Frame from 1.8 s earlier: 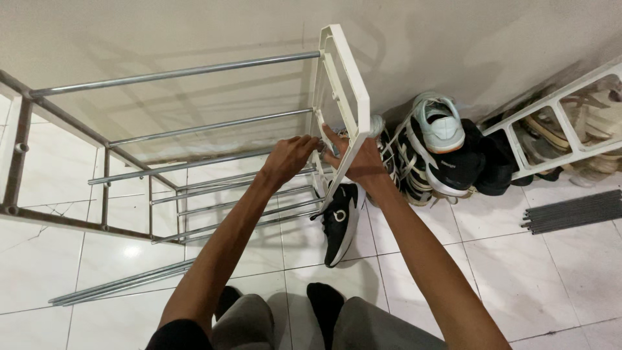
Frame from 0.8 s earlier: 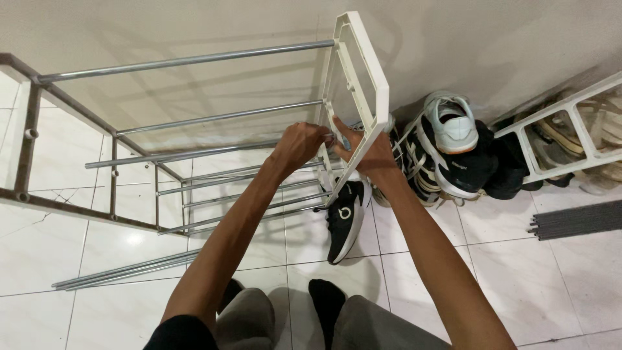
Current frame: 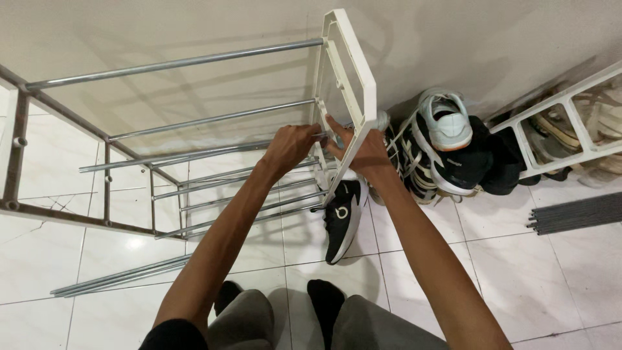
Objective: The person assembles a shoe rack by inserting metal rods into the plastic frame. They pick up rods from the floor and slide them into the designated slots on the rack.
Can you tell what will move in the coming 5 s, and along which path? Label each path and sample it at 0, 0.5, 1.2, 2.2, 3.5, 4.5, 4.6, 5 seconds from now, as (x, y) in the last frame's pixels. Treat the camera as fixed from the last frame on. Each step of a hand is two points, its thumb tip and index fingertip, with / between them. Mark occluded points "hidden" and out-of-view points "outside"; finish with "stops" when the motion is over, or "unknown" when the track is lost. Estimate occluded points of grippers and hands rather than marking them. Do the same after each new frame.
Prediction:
silver metal rod: (204, 152) (208, 152) (197, 146) (205, 148) (210, 150) (188, 153) (199, 148) (214, 176)
shoe rack with white plastic sides: (208, 139) (211, 138) (210, 135) (209, 134) (209, 132) (208, 137) (207, 137) (218, 154)
left hand: (321, 136)/(318, 139) (323, 134)/(317, 137) (309, 135)/(318, 127) (322, 130)/(317, 130) (318, 128)/(320, 129) (292, 130)/(295, 130) (306, 139)/(309, 135) (322, 168)/(328, 161)
right hand: (328, 145)/(328, 116) (329, 143)/(329, 114) (329, 145)/(331, 118) (332, 141)/(327, 118) (331, 137)/(327, 120) (332, 136)/(326, 120) (329, 136)/(325, 117) (351, 161)/(352, 158)

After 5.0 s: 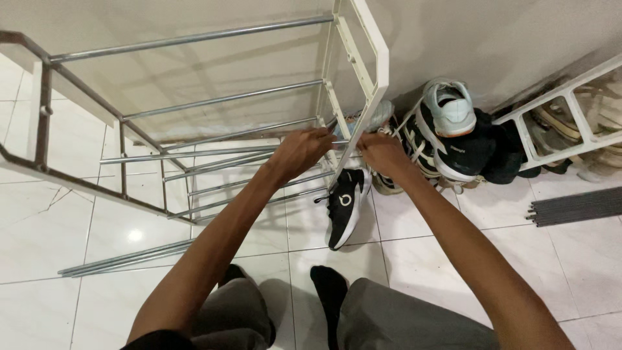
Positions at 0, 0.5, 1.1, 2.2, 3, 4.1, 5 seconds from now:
silver metal rod: (225, 152) (240, 177) (252, 206) (128, 267) (131, 260) (130, 253) (140, 246)
left hand: (329, 146)/(335, 140) (344, 176)/(345, 168) (375, 195)/(374, 188) (201, 255)/(202, 249) (179, 257)/(180, 251) (181, 258)/(180, 244) (198, 243)/(199, 229)
right hand: (357, 142)/(358, 141) (346, 185)/(366, 181) (396, 194)/(391, 184) (237, 243)/(232, 241) (207, 244)/(205, 246) (198, 249)/(200, 245) (233, 222)/(230, 212)

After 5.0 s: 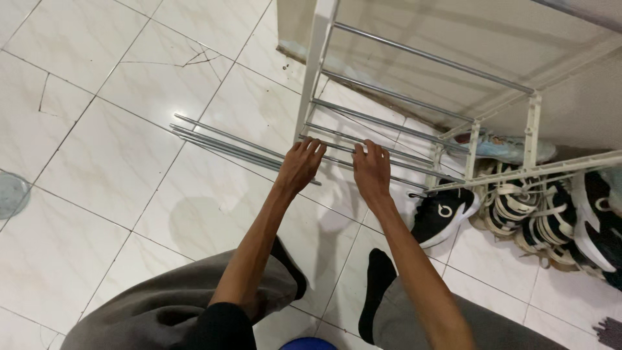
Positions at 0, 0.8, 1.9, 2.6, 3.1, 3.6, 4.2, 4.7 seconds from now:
silver metal rod: (379, 153) (365, 147) (364, 148) (366, 149) (362, 147) (361, 150) stops
shoe rack with white plastic sides: (423, 92) (423, 92) (391, 86) (390, 85) (395, 84) (389, 84) stops
left hand: (312, 158)/(321, 146) (410, 169)/(421, 161) (431, 173)/(441, 168) (450, 171)/(443, 172) (428, 171)/(442, 165) (441, 168)/(438, 170) (433, 171)/(440, 168) (442, 172)/(436, 169)
right hand: (354, 157)/(357, 147) (453, 182)/(459, 182) (456, 174)/(465, 165) (455, 174)/(468, 164) (460, 171)/(469, 163) (455, 173)/(467, 163) stops

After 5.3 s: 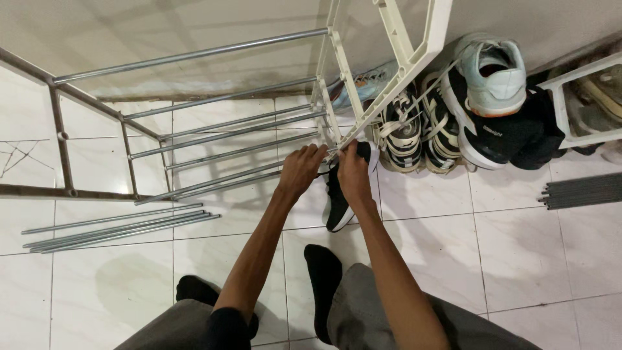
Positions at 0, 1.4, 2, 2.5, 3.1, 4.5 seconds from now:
left hand: (324, 156)/(324, 148) (325, 156)/(325, 151) (328, 154)/(320, 153) (327, 152)/(321, 155) (324, 157)/(323, 149) (290, 167)/(296, 153)
right hand: (340, 153)/(347, 140) (343, 152)/(351, 138) (343, 152)/(351, 137) (345, 152)/(351, 140) (346, 152)/(353, 139) (333, 149)/(326, 144)

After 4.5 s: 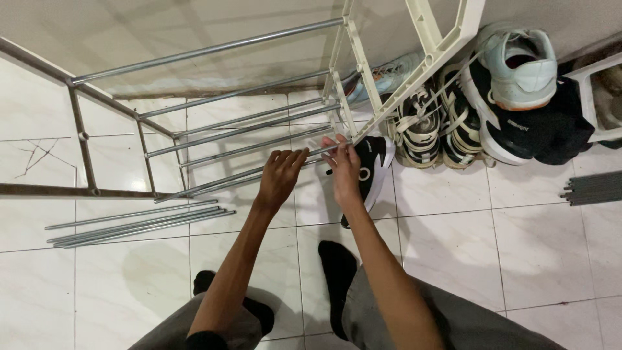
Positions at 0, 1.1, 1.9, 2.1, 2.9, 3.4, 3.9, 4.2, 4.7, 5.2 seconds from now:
left hand: (300, 163)/(305, 149) (297, 168)/(304, 156) (301, 159)/(305, 156) (298, 157)/(303, 154) (284, 170)/(292, 160) (289, 164)/(294, 161) (289, 162)/(294, 155) (291, 164)/(294, 159) (293, 160)/(295, 161) (286, 169)/(291, 162)
right hand: (343, 145)/(336, 140) (331, 143)/(324, 145) (325, 141)/(319, 145) (316, 153)/(324, 149) (307, 157)/(307, 155) (305, 160)/(302, 153) (305, 158)/(310, 159) (306, 162)/(303, 155) (303, 156)/(306, 157) (311, 161)/(301, 153)

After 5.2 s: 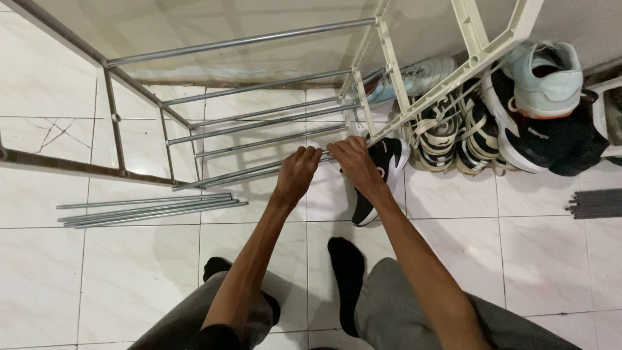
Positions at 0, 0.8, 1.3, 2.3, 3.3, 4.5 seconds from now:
silver metal rod: (270, 166) (271, 164) (272, 165) (268, 172) (268, 165) (250, 186)
shoe rack with white plastic sides: (252, 89) (252, 89) (252, 89) (248, 90) (248, 90) (263, 99)
left hand: (310, 162)/(316, 156) (314, 159)/(322, 151) (322, 154)/(323, 153) (341, 151)/(337, 150) (337, 143)/(326, 152) (324, 152)/(317, 156)
right hand: (337, 156)/(328, 147) (330, 155)/(331, 150) (331, 158)/(332, 152) (369, 143)/(376, 130) (369, 141)/(375, 129) (382, 137)/(388, 131)

